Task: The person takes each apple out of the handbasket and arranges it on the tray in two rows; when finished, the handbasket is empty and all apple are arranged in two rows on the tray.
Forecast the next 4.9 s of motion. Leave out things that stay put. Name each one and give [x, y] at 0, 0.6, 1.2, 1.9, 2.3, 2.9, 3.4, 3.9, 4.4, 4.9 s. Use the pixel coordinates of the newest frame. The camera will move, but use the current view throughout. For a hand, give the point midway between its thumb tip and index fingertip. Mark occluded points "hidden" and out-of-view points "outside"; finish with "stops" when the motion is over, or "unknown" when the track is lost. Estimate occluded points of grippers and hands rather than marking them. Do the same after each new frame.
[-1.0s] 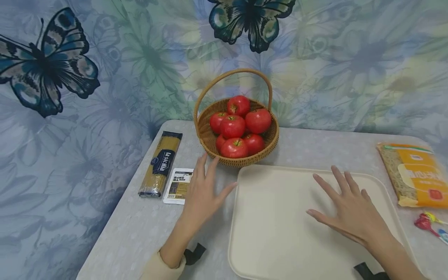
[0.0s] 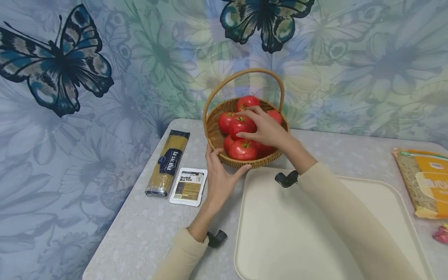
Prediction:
red apple: [242, 127] [240, 127] [254, 124] [274, 186] [268, 191] stops
red apple: [243, 151] [243, 151] [243, 151] [243, 151] [243, 151] [243, 151] [243, 149] [253, 140] [300, 166] [302, 191]
right hand: [232, 126] [229, 126] [245, 124] [265, 189] [259, 195] [245, 151] [233, 151] [244, 142] [292, 169] [293, 193]

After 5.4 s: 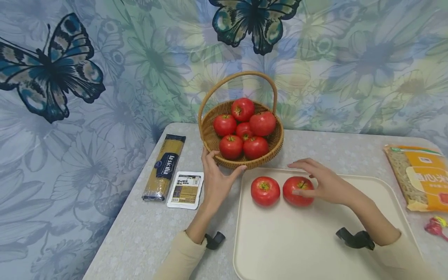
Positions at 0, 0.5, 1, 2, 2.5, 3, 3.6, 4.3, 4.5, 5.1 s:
red apple: [262, 124] [262, 124] [259, 122] [297, 135] [336, 189] [337, 196] [327, 199] stops
right hand: [285, 180] [254, 123] [250, 121] [290, 137] [327, 190] [326, 198] [309, 173] [251, 124] [244, 114] [231, 105]

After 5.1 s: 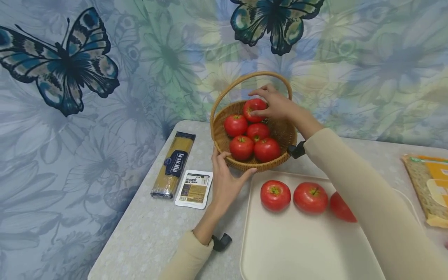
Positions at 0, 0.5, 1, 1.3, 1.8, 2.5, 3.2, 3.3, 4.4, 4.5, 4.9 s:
red apple: [254, 110] [254, 110] [252, 112] [251, 116] [251, 130] [381, 220] [391, 253] [391, 253] [378, 265] stops
right hand: [245, 105] [243, 102] [244, 112] [245, 116] [246, 129] [376, 211] [391, 241] [391, 242] [308, 184] [290, 175] [250, 159]

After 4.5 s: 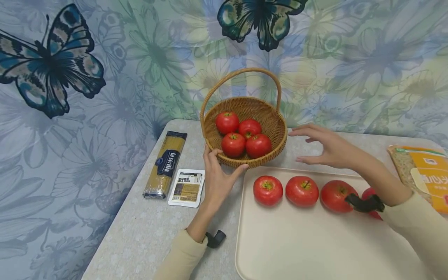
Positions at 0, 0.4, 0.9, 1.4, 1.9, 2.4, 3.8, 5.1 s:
red apple: [227, 123] [227, 123] [227, 123] [227, 123] [226, 122] [226, 122] [276, 222] [274, 226]
right hand: [288, 149] [248, 142] [241, 132] [227, 107] [217, 118] [218, 120] [272, 224] [253, 145]

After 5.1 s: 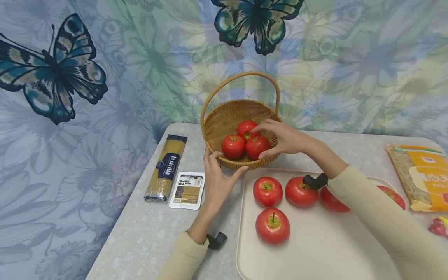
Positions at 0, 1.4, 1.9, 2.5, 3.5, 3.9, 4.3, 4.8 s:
red apple: [258, 147] [256, 139] [280, 146] [317, 212] [313, 229] stops
right hand: [251, 147] [248, 138] [272, 149] [309, 217] [305, 223] [285, 191] [255, 146] [230, 144]

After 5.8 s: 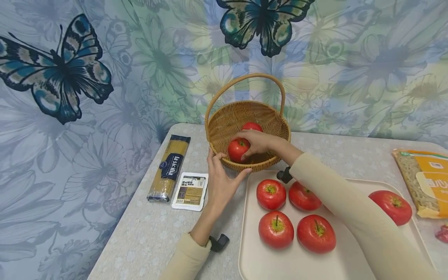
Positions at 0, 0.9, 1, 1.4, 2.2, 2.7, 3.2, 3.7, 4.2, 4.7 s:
red apple: [239, 149] [288, 153] [304, 162] [358, 219] [362, 238] [356, 238] stops
right hand: [231, 150] [280, 155] [296, 166] [344, 221] [344, 240] [361, 229] [314, 181] [252, 134] [240, 136] [243, 133]

